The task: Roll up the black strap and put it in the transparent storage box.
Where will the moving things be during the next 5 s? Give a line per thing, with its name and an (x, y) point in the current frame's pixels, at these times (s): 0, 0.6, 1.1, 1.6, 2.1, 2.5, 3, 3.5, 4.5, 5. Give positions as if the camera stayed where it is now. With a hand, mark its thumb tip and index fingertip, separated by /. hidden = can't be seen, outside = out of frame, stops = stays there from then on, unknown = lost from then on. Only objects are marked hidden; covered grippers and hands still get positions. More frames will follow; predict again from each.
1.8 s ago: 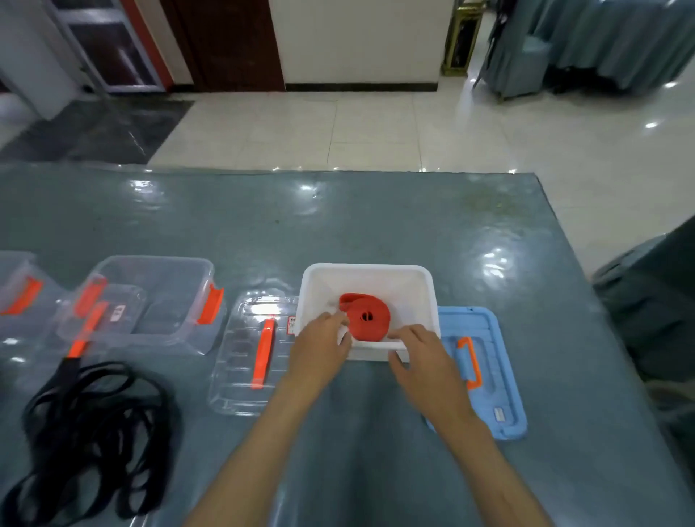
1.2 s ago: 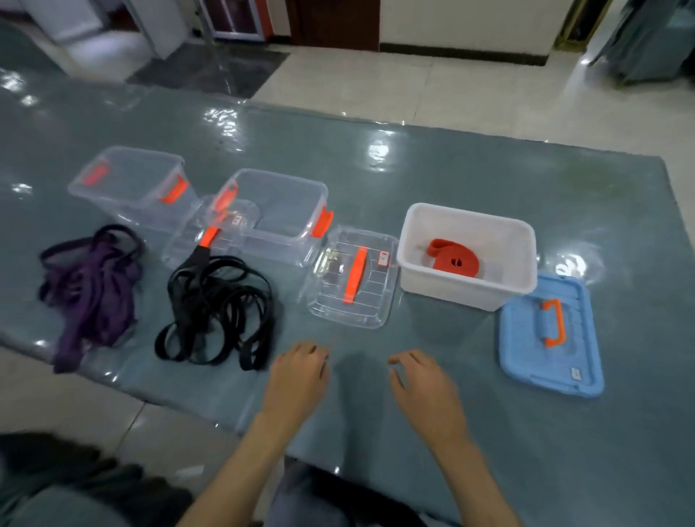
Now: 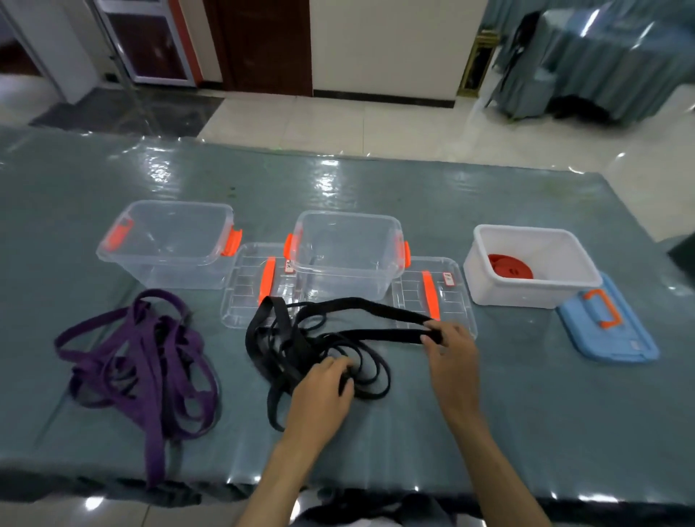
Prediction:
wide black strap: (320, 342) (303, 343) (302, 335) (292, 326) (343, 335) (350, 307) (363, 339) (364, 306) (371, 279) (372, 283)
left hand: (351, 377)/(354, 362) (392, 307)/(385, 286) (377, 272)/(370, 252) (364, 262)/(366, 246) (374, 256)/(364, 233) (365, 253)/(361, 246) (392, 285)/(397, 260) (385, 289)/(386, 256) (372, 273)/(370, 256) (390, 283)/(376, 253)
right hand: (427, 339)/(426, 326) (390, 290)/(397, 285) (380, 261)/(371, 273) (371, 254)/(368, 243) (384, 239)/(380, 233) (376, 259)/(381, 248) (400, 276)/(400, 254) (395, 285)/(399, 254) (390, 287)/(406, 246) (386, 282)/(386, 254)

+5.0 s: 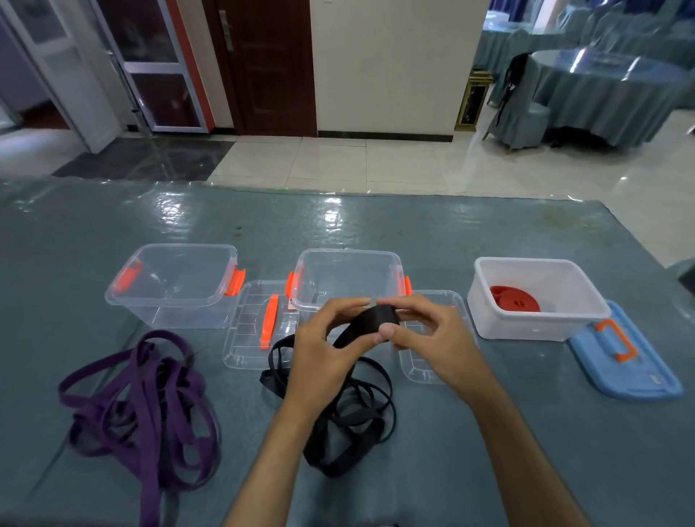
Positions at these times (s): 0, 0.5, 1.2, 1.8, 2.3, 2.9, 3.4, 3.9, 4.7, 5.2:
wide black strap: (369, 324) (363, 301) (369, 290) (372, 203) (370, 144) (386, 110) (385, 163) (384, 236) (371, 247) (382, 238)
left hand: (382, 328)/(368, 298) (370, 298)/(353, 271) (372, 287)/(352, 260) (363, 205)/(354, 183) (355, 125)/(345, 112) (358, 95)/(347, 81) (382, 163)/(355, 137) (375, 236)/(369, 223) (368, 254)/(357, 234) (377, 251)/(367, 223)
right hand: (379, 327)/(379, 298) (387, 286)/(391, 285) (378, 287)/(390, 269) (386, 199)/(403, 175) (384, 123)/(398, 102) (410, 95)/(426, 80) (411, 141)/(414, 138) (389, 226)/(399, 207) (380, 235)/(391, 224) (404, 218)/(405, 212)

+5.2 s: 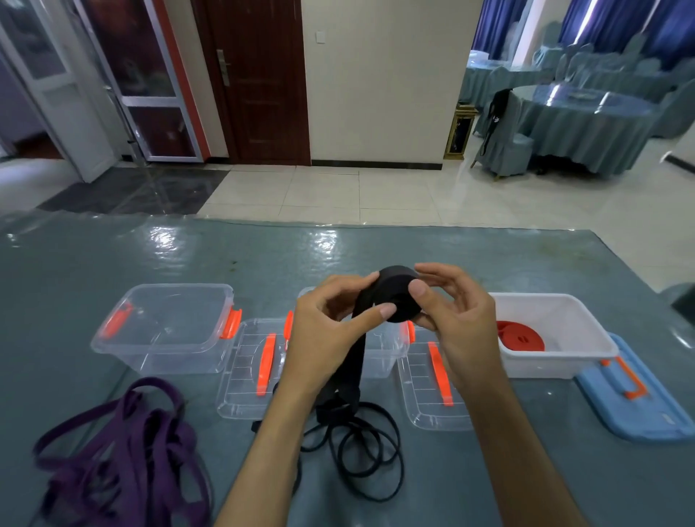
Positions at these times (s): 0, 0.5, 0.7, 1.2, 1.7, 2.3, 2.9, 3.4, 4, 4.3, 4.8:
wide black strap: (393, 296) (392, 307) (387, 323) (377, 316) (382, 303) (389, 308) (391, 316) (384, 304) (377, 305) (390, 299) (386, 300)
left hand: (388, 308)/(376, 278) (385, 320)/(375, 288) (387, 327)/(378, 297) (371, 312)/(360, 291) (371, 313)/(357, 290) (379, 319)/(374, 286) (380, 319)/(368, 301) (368, 306)/(362, 283) (361, 305)/(355, 279) (367, 310)/(362, 284) (370, 298)/(362, 277)
right hand: (418, 278)/(416, 268) (413, 302)/(412, 287) (398, 324)/(416, 310) (393, 315)/(406, 304) (402, 307)/(410, 281) (414, 305)/(424, 300) (413, 313)/(427, 309) (404, 302)/(418, 284) (395, 311)/(407, 293) (401, 296)/(422, 287) (401, 297)/(422, 296)

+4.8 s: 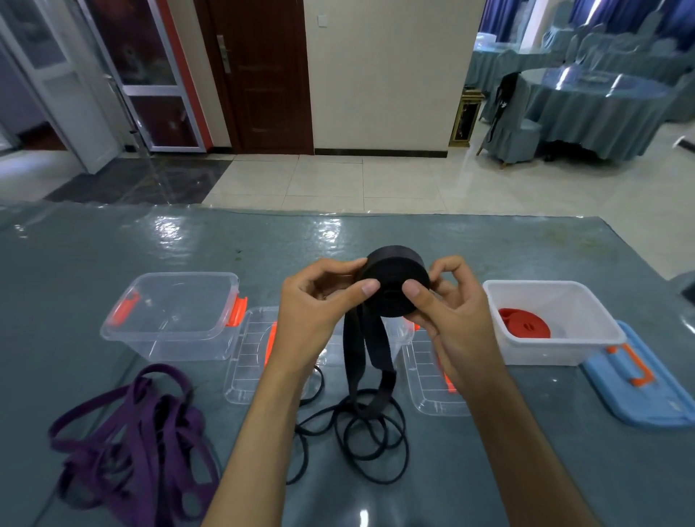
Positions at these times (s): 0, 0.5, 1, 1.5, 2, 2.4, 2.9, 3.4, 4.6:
wide black strap: (392, 284) (388, 290) (385, 296) (382, 305) (388, 306) (390, 312) (384, 313) (395, 322) (399, 321)
left hand: (375, 282)/(367, 261) (368, 285)/(362, 261) (369, 288)/(362, 269) (367, 293)/(357, 283) (367, 310)/(365, 285) (376, 317)/(371, 284) (374, 320)/(356, 274) (387, 322)/(379, 296) (369, 354)/(354, 309)
right hand: (407, 280)/(428, 280) (405, 278)/(424, 278) (404, 290)/(421, 290) (399, 295)/(413, 290) (402, 295)/(404, 269) (402, 297)/(408, 279) (396, 308)/(416, 298) (395, 313)/(415, 292) (403, 315)/(407, 285)

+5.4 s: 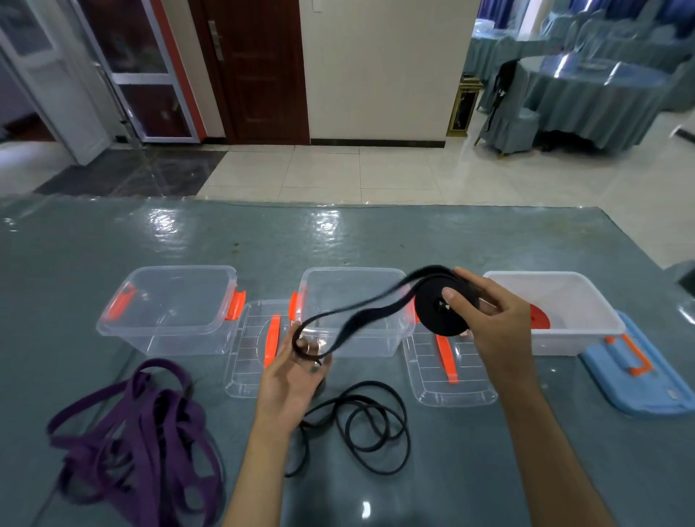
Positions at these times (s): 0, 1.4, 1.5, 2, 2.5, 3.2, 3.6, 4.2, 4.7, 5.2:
wide black strap: (437, 303) (386, 328) (379, 329) (377, 326) (384, 331) (399, 317) (388, 317) (360, 293) (357, 316) (353, 320)
left hand: (300, 340)/(306, 328) (364, 328)/(356, 308) (358, 326)/(350, 303) (357, 321)/(354, 297) (359, 319)/(346, 307) (369, 317)/(358, 299) (363, 313)/(346, 305) (343, 286)/(335, 284) (348, 309)/(341, 309) (345, 313)/(339, 313)
right hand: (446, 295)/(454, 270) (392, 324)/(398, 284) (386, 323)/(391, 288) (388, 321)/(402, 301) (394, 319)/(412, 311) (407, 306)/(415, 289) (386, 313)/(402, 290) (372, 290)/(379, 286) (367, 316)/(368, 320) (361, 318)/(362, 320)

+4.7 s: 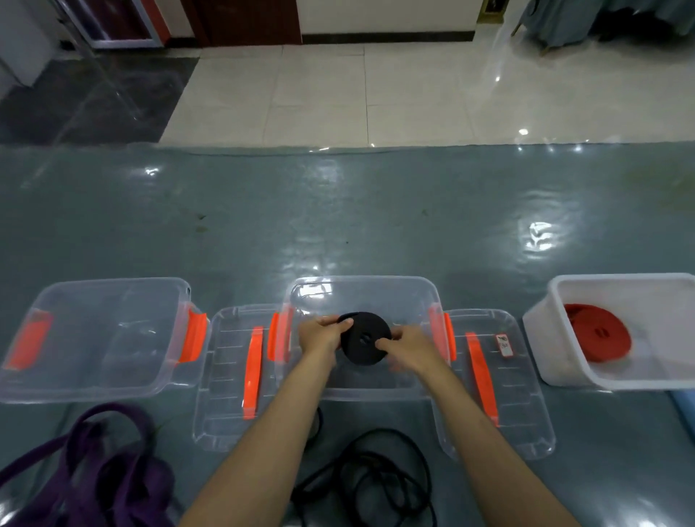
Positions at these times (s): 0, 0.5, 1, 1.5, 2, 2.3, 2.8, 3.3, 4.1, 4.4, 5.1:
wide black strap: (364, 338) (359, 335) (360, 338) (361, 352) (361, 352) (361, 352) (361, 352) (361, 352) (361, 352) (361, 352) hidden
thin black strap: (364, 476) (364, 476) (364, 476) (364, 476) (344, 476) (351, 487) outside outside outside outside outside
left hand: (352, 325)/(343, 321) (348, 322)/(341, 320) (345, 325)/(331, 323) (323, 454)/(328, 447) outside/(271, 513) (297, 507)/(288, 500) outside/(376, 521) outside outside outside outside
right hand: (379, 344)/(379, 347) (370, 339)/(371, 341) (375, 335)/(382, 310) (421, 488)/(416, 464) outside/(430, 498) (408, 511)/(402, 494) outside/(367, 521) outside outside outside outside

